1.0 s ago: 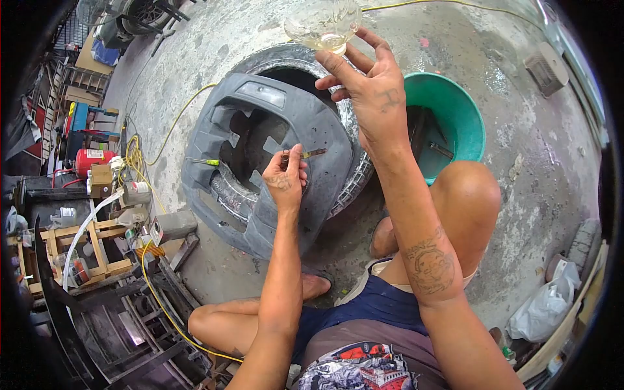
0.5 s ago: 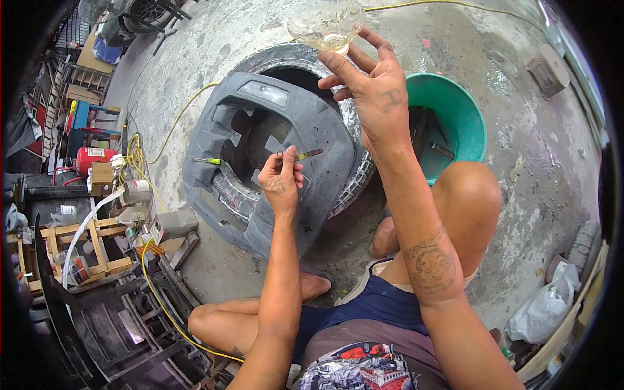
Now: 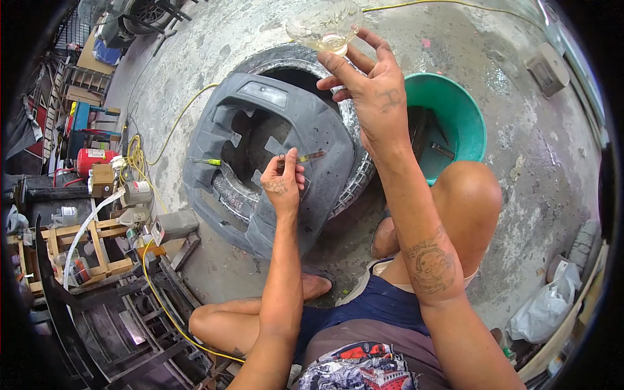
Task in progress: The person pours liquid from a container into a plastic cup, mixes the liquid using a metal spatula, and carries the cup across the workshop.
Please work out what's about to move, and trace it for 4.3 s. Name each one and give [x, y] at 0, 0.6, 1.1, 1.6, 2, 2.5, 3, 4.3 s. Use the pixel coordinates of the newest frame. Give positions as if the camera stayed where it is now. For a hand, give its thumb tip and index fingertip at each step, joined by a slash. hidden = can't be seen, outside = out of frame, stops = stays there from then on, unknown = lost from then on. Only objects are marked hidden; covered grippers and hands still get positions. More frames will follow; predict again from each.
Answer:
clear plastic cup: [328, 27] [328, 30] [324, 31] [323, 31] [323, 32] [324, 35] [321, 42] [301, 45]
small metal spatula: [302, 159] [265, 141] [246, 121] [269, 120] [273, 118] [229, 113] [212, 103] [196, 112]
left hand: [293, 149]/[296, 161] [246, 140]/[255, 145] [232, 123]/[238, 127] [255, 118]/[263, 121] [261, 115]/[267, 119] [215, 119]/[222, 118] [202, 104]/[207, 105] [187, 110]/[192, 110]
right hand: [323, 57]/[354, 37] [324, 54]/[352, 35] [324, 51]/[352, 31] [321, 53]/[350, 33] [321, 52]/[351, 33] [321, 54]/[347, 33] [311, 53]/[341, 32] [293, 61]/[321, 30]

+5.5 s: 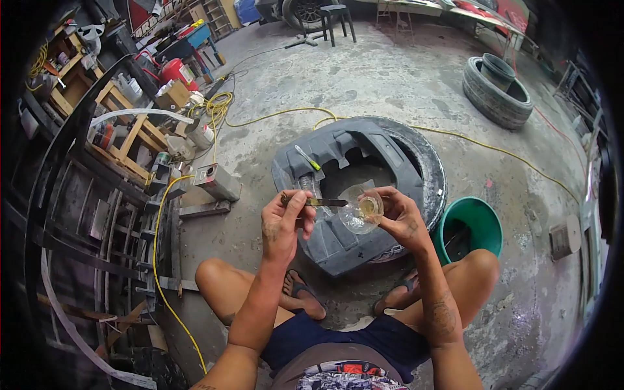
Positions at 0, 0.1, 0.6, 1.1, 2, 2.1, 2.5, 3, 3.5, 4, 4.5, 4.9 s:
clear plastic cup: [363, 210] [364, 211] [359, 206] [359, 222] [386, 198] [388, 178] [408, 169] [373, 184] [404, 75] outside [42, 104] [48, 84]
small metal spatula: [317, 202] [316, 202] [311, 201] [312, 212] [264, 195] [264, 188] [296, 164] [266, 196] hidden hidden hidden hidden
left hand: [300, 193]/[310, 195] [299, 193]/[309, 196] [286, 202]/[295, 198] [295, 214]/[300, 207] [253, 187]/[264, 189] [257, 184]/[267, 183] [300, 181]/[299, 167] [289, 213]/[270, 195] [220, 263]/[228, 262] outside outside outside
right hand: [369, 218]/[368, 193] [370, 218]/[369, 193] [366, 218]/[364, 191] [369, 232]/[358, 200] [381, 206]/[385, 177] [386, 187]/[391, 164] [398, 166]/[412, 158] [367, 192]/[370, 184] [419, 69]/[389, 73] outside [31, 108]/[51, 105] [38, 95]/[55, 79]

